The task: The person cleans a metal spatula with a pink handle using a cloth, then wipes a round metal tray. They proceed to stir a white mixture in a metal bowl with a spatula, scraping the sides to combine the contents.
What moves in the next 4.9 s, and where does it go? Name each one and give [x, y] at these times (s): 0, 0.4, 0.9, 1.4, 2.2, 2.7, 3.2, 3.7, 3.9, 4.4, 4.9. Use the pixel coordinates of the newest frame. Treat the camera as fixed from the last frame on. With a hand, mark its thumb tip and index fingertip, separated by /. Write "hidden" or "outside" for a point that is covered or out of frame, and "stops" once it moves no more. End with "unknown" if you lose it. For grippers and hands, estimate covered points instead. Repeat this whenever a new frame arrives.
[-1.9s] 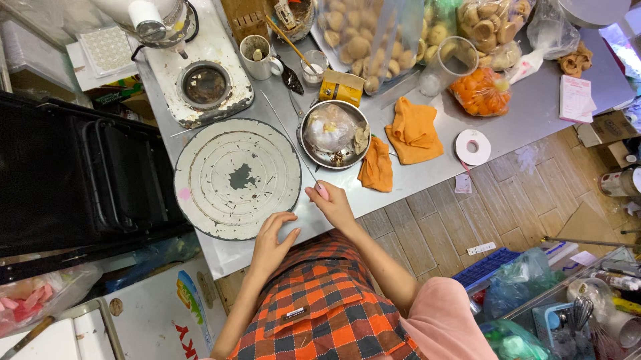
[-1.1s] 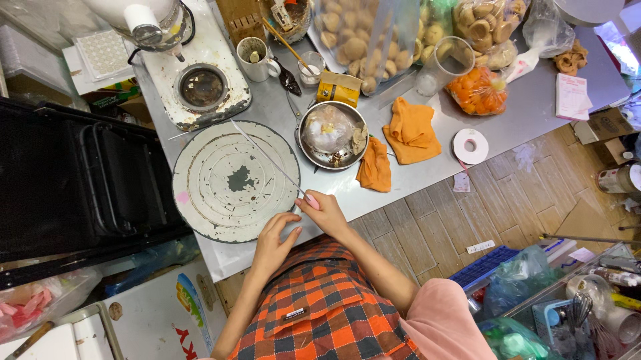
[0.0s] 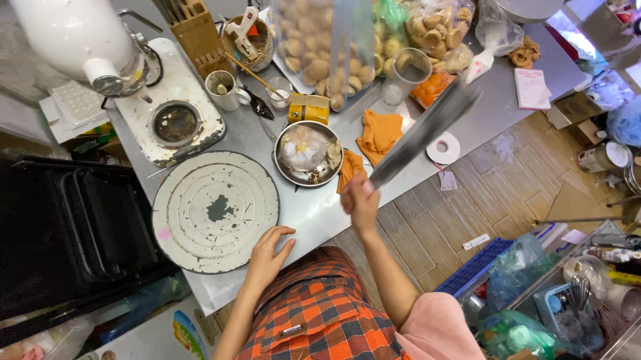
metal icing spatula with pink handle: [413, 142] [382, 137] [321, 159] [424, 139] [297, 167] [292, 145] [325, 130] [316, 144] [434, 112] [238, 210] [345, 121]
left hand: [294, 241]/[294, 232] [302, 240]/[301, 232] [302, 241]/[302, 233] [302, 234]/[301, 225] [301, 222]/[297, 214] [233, 206]/[167, 189] [260, 196]/[220, 167] [256, 214]/[230, 188] [257, 211]/[233, 186] [265, 222]/[247, 204] [261, 225]/[247, 209]
right hand: [352, 182]/[351, 194] [351, 187]/[353, 199] [314, 201]/[317, 213] [367, 168]/[362, 179] [299, 202]/[303, 212] [306, 176]/[309, 164] [323, 174]/[321, 173] [331, 173]/[332, 163] [371, 149]/[364, 150] [284, 209]/[282, 205] [321, 174]/[321, 182]

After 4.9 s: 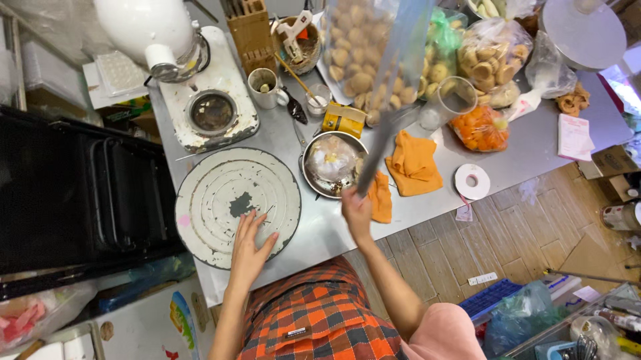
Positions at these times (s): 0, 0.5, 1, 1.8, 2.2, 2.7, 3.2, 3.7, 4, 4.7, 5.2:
metal icing spatula with pink handle: [379, 145] [304, 208] [280, 253] [226, 329] [251, 307] [296, 272] [322, 253] [318, 254] [317, 254] [317, 255] [313, 258]
left hand: [276, 235]/[264, 216] [286, 240]/[276, 219] [254, 301]/[244, 276] outside outside [264, 345]/[255, 319] [287, 318]/[278, 294] [290, 316]/[280, 293] [293, 316]/[283, 293] stops
right hand: [344, 193]/[343, 201] [305, 236]/[309, 244] [278, 285]/[284, 291] outside [246, 356]/outside [289, 317]/[294, 324] [312, 296]/[317, 306] [311, 296]/[315, 305] [311, 296]/[315, 306] [310, 299]/[315, 308] [307, 302]/[313, 312]

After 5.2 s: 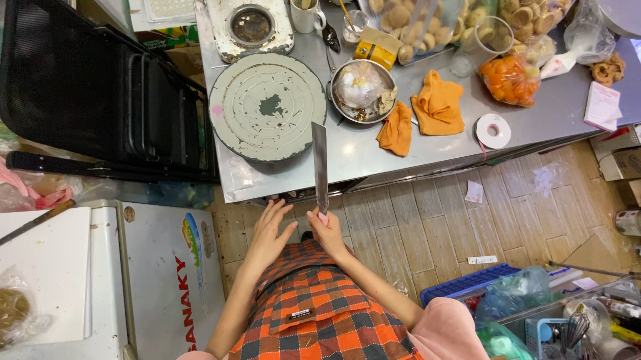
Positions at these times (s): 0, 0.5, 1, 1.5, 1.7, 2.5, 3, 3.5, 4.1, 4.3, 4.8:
metal icing spatula with pink handle: [322, 176] [317, 178] [306, 177] [308, 174] [302, 177] [295, 179] [254, 229] [240, 256] [226, 258] stops
left hand: [295, 224]/[290, 206] [300, 227]/[295, 208] [299, 232]/[295, 211] [292, 219]/[290, 219] [299, 226]/[288, 224] [293, 227]/[282, 230] [249, 268]/[242, 269] [215, 307]/[210, 303] [205, 314]/[200, 309] [203, 312]/[196, 308] [207, 308]/[201, 307]
right hand: [310, 214]/[314, 225] [302, 221]/[309, 227] [296, 225]/[305, 226] [300, 220]/[306, 224] [297, 224]/[305, 224] [293, 226]/[297, 229] [254, 258]/[254, 264] [229, 293]/[227, 293] [217, 293]/[219, 296] [214, 293]/[216, 296] [220, 290]/[221, 296]

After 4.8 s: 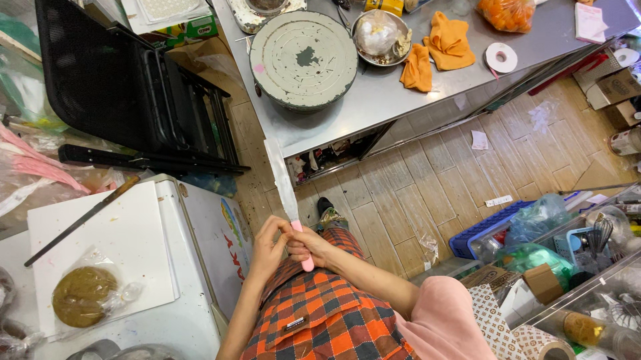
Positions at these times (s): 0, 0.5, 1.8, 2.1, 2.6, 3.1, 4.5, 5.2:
metal icing spatula with pink handle: [287, 200] [295, 195] [160, 171] [112, 250] [170, 167] [367, 75] hidden [346, 78]
metal mixing bowl of white cream: hidden hidden outside outside outside [149, 332] outside outside
mint green silicone spatula: hidden hidden outside outside outside outside [246, 53] outside
left hand: [291, 231]/[285, 231] [295, 227]/[290, 226] [215, 285]/[199, 287] outside outside outside [237, 73]/[265, 83] [260, 81]/[264, 81]
right hand: [289, 229]/[290, 235] [294, 225]/[294, 229] [212, 190]/[188, 169] [175, 236]/[140, 228] [213, 184]/[202, 176] [373, 114]/[374, 109] [236, 26]/[230, 10] outside

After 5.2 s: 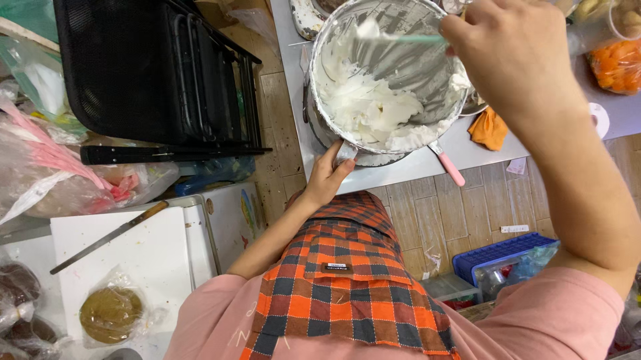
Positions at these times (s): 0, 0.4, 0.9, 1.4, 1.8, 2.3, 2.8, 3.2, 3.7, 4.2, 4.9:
metal mixing bowl of white cream: [389, 75] [392, 81] [391, 86] [400, 105] [401, 102] [392, 98] [387, 97] [388, 98] [390, 92] [404, 123] [406, 127]
mint green silicone spatula: [401, 38] [378, 86] [364, 89] [369, 107] [426, 75] [542, 153] [460, 90] [574, 95] [510, 98] [480, 85] [399, 219]
left hand: [353, 161]/[352, 147] [344, 159]/[340, 140] [335, 152]/[337, 142] [328, 156]/[334, 149] [335, 154]/[326, 143] [317, 141]/[309, 128] [312, 142]/[308, 125] [319, 141]/[310, 128] [320, 129]/[314, 117] [340, 163]/[331, 165] [361, 187]/[350, 191]
right hand: [450, 47]/[455, 40] [413, 84]/[409, 71] [395, 81]/[391, 73] [402, 103]/[382, 96] [506, 111]/[490, 89] [627, 190]/[592, 170] [513, 120]/[513, 107] [593, 126]/[588, 100] [573, 124]/[554, 111] [547, 112]/[543, 99] [430, 228]/[409, 231]

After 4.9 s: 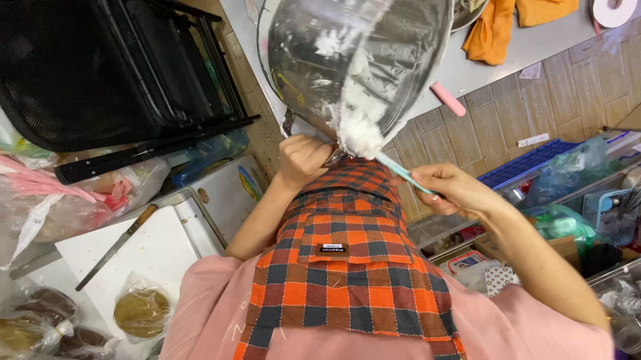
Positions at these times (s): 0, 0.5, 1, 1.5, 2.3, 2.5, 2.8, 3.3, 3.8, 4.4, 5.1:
metal mixing bowl of white cream: [356, 65] [353, 65] [367, 60] [378, 55] [366, 39] [362, 37] [366, 29] [384, 14] outside outside [388, 2]
mint green silicone spatula: [393, 166] [432, 87] [328, 41] [350, 67] [336, 45] outside [356, 13] [332, 23] outside [367, 45] outside
round chipped metal cake turntable: [266, 45] [266, 45] [266, 45] [266, 45] [271, 61] [264, 52] [272, 54] [302, 69] [313, 70] [323, 72] [319, 78]
left hand: [332, 145]/[323, 152] [318, 145]/[308, 146] [302, 118]/[299, 107] [327, 142]/[323, 122] [314, 120]/[258, 56] [328, 132]/[277, 65] [323, 152]/[285, 102] [263, 52]/outside [265, 38]/outside [275, 58]/[283, 7] [286, 77]/[294, 26]
right hand: [416, 173]/[396, 180] [454, 127]/[455, 119] [373, 44]/[395, 49] [374, 70]/[371, 62] [377, 36]/[371, 36] [402, 7]/outside [410, 48]/[400, 28] [395, 44]/[375, 31] [386, 8]/outside [412, 43]/[378, 33] outside

